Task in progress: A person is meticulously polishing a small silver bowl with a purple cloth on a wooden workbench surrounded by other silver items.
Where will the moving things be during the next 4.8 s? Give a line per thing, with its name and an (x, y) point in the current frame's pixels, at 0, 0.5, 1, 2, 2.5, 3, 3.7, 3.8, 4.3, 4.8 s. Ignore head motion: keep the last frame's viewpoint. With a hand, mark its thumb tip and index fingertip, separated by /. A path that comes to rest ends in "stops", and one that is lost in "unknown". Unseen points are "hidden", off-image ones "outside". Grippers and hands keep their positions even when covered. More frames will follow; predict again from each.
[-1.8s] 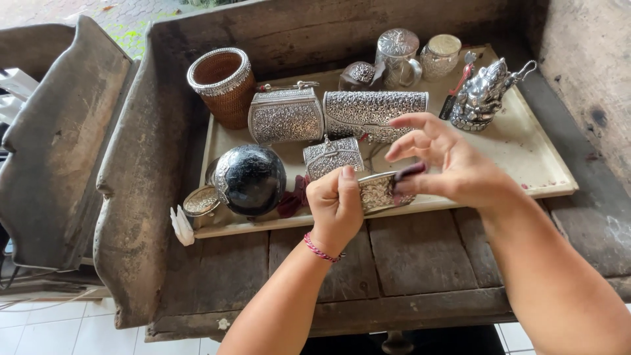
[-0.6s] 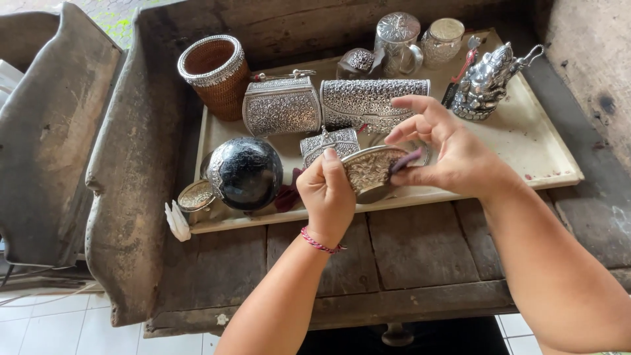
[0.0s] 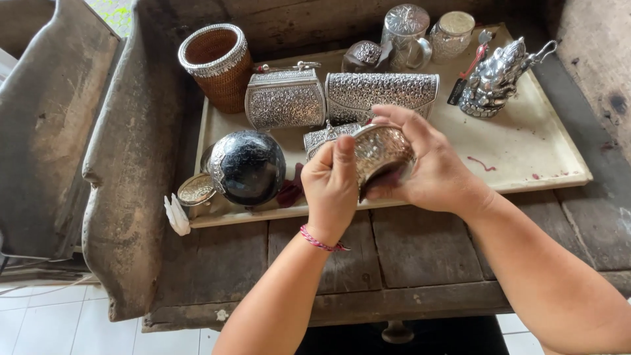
small engraved silver bowl: (380, 156) (385, 156) (398, 184) (385, 189) (394, 190) (389, 191) (388, 189) (389, 189) (385, 187) (382, 186)
small purple polishing cloth: (385, 179) (390, 180) (417, 172) (411, 181) (411, 179) (422, 171) (429, 177) (432, 178) (424, 171) (420, 172)
left hand: (347, 137)/(349, 175) (357, 142)/(357, 180) (388, 170)/(363, 198) (403, 191)/(365, 202) (400, 192)/(373, 204) (414, 206)/(370, 200) (401, 201)/(360, 199) (395, 196)/(356, 199) (369, 166)/(344, 192) (366, 163)/(341, 192)
right hand: (364, 200)/(375, 107) (367, 202)/(379, 104) (398, 198)/(394, 122) (413, 183)/(400, 171) (401, 192)/(399, 188) (407, 192)/(405, 184) (414, 199)/(413, 182) (413, 200)/(416, 184) (409, 194)/(408, 180) (408, 194)/(405, 180)

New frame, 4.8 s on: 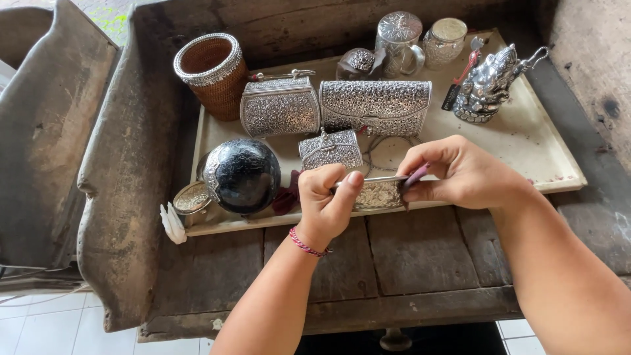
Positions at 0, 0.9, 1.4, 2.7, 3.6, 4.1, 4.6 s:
small purple polishing cloth: (413, 179) (396, 180) (402, 179) (417, 180) (398, 188) (393, 179) (399, 176)
left hand: (359, 172)/(335, 200) (356, 169)/(342, 204) (351, 158)/(349, 193) (354, 168)/(341, 204) (346, 158)/(338, 196) (353, 163)/(347, 202) (353, 163)/(347, 201)
right hand: (402, 202)/(398, 188) (383, 203)/(387, 189) (396, 182)/(395, 171) (412, 192)/(398, 176) (380, 208)/(369, 172) (384, 201)/(377, 173) (392, 195)/(381, 166)

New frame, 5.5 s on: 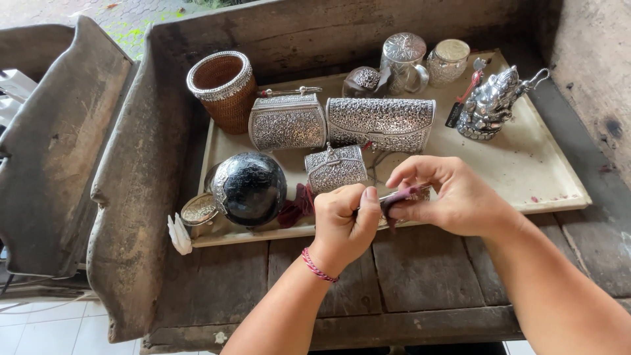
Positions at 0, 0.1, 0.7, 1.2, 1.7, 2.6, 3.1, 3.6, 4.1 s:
small engraved silver bowl: (389, 207) (386, 208) (383, 203) (380, 197) (374, 194) (380, 203) (379, 202) (389, 199) (395, 204)
small purple polishing cloth: (396, 200) (412, 195) (413, 192) (408, 191) (404, 187) (401, 188) (416, 185) (414, 191) (396, 191)
left hand: (367, 186)/(356, 222) (364, 185)/(350, 218) (354, 179)/(346, 214) (348, 174)/(342, 210) (343, 171)/(338, 208) (353, 178)/(345, 216) (344, 176)/(335, 209) (365, 179)/(343, 209) (377, 187)/(352, 215)
right hand: (391, 218)/(387, 189) (408, 206)/(401, 183) (409, 206)/(398, 181) (402, 212)/(387, 176) (398, 206)/(387, 172) (397, 208)/(385, 176) (411, 201)/(400, 185) (419, 194)/(415, 180) (391, 197)/(392, 189)

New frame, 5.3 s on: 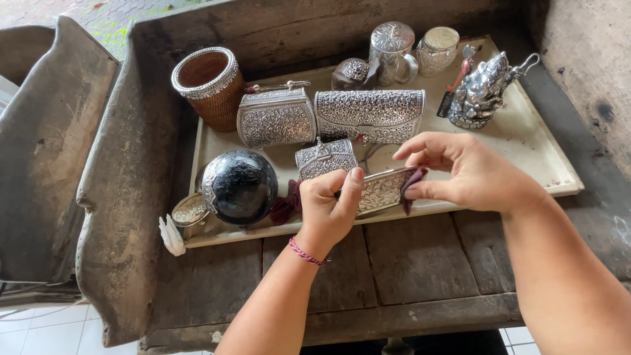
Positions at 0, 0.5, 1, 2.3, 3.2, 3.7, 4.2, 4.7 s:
small engraved silver bowl: (382, 190) (379, 185) (376, 184) (386, 191) (375, 177) (379, 177) (381, 178) (378, 185)
small purple polishing cloth: (411, 183) (404, 177) (408, 171) (385, 182) (396, 166) (398, 170) (396, 169) (403, 167)
left hand: (355, 170)/(342, 206) (350, 162)/(343, 200) (348, 163)/(343, 198) (362, 173)/(353, 207) (344, 159)/(335, 196) (351, 166)/(342, 200) stops
right hand: (406, 197)/(394, 157) (398, 185)/(388, 147) (404, 173)/(399, 140) (369, 194)/(374, 151) (392, 179)/(403, 112) (389, 188)/(393, 120) (388, 182)/(391, 124) (399, 178)/(395, 126)

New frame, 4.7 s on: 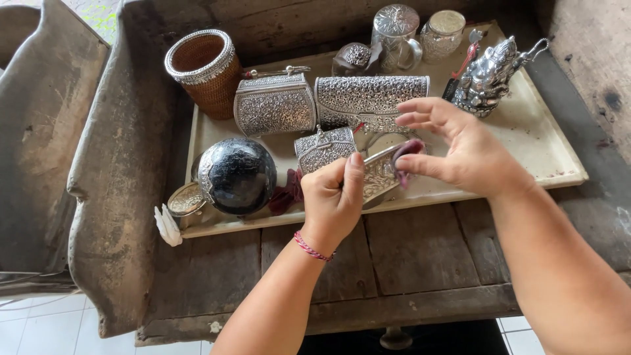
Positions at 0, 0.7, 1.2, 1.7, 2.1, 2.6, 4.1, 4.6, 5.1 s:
small engraved silver bowl: (381, 174) (390, 182) (387, 171) (388, 170) (390, 166) (395, 168) (382, 170) (389, 167) (390, 174)
small purple polishing cloth: (406, 156) (391, 173) (387, 177) (388, 171) (383, 167) (383, 180) (375, 184) (379, 172) (380, 181)
left hand: (355, 158)/(344, 193) (362, 163)/(339, 195) (350, 154)/(334, 189) (357, 156)/(342, 191) (358, 161)/(357, 195) (350, 174)/(357, 200) (331, 189)/(354, 201) (347, 174)/(350, 200) (362, 165)/(345, 198)
right hand: (402, 167)/(398, 113) (387, 185)/(380, 123) (381, 195)/(375, 123) (383, 187)/(380, 119) (375, 181)/(380, 113) (375, 195)/(375, 118) (363, 199)/(366, 131) (379, 185)/(377, 136) (377, 197)/(371, 152)

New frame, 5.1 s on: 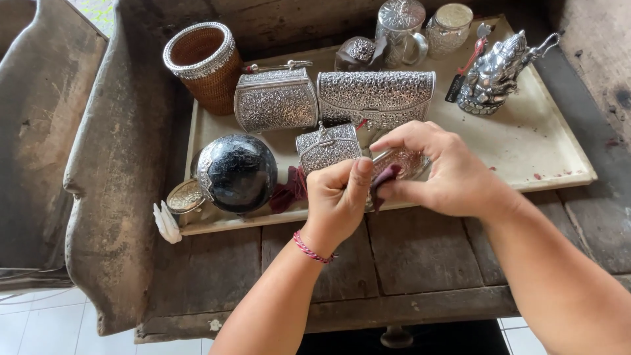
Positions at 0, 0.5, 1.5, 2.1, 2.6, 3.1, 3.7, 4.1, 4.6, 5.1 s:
small engraved silver bowl: (393, 173) (378, 176) (381, 181) (380, 181) (381, 179) (382, 180) (380, 180) (381, 178) (373, 170) (380, 170)
small purple polishing cloth: (384, 179) (415, 165) (416, 170) (416, 170) (414, 176) (417, 167) (407, 165) (412, 177) (409, 160) (415, 163)
left hand: (365, 164)/(347, 196) (351, 154)/(345, 174) (365, 158)/(336, 190) (366, 158)/(337, 190) (366, 157)/(338, 188) (368, 155)/(342, 188) (369, 156)/(343, 189) (365, 156)/(339, 190) (345, 145)/(328, 185) (357, 157)/(351, 179)
right hand: (380, 196)/(374, 149) (410, 168)/(395, 152) (410, 176)/(398, 170) (413, 181)/(400, 141) (409, 187)/(398, 158) (414, 173)/(401, 140) (401, 175)/(395, 138) (411, 191)/(395, 149) (406, 174)/(396, 142) (409, 176)/(397, 146)

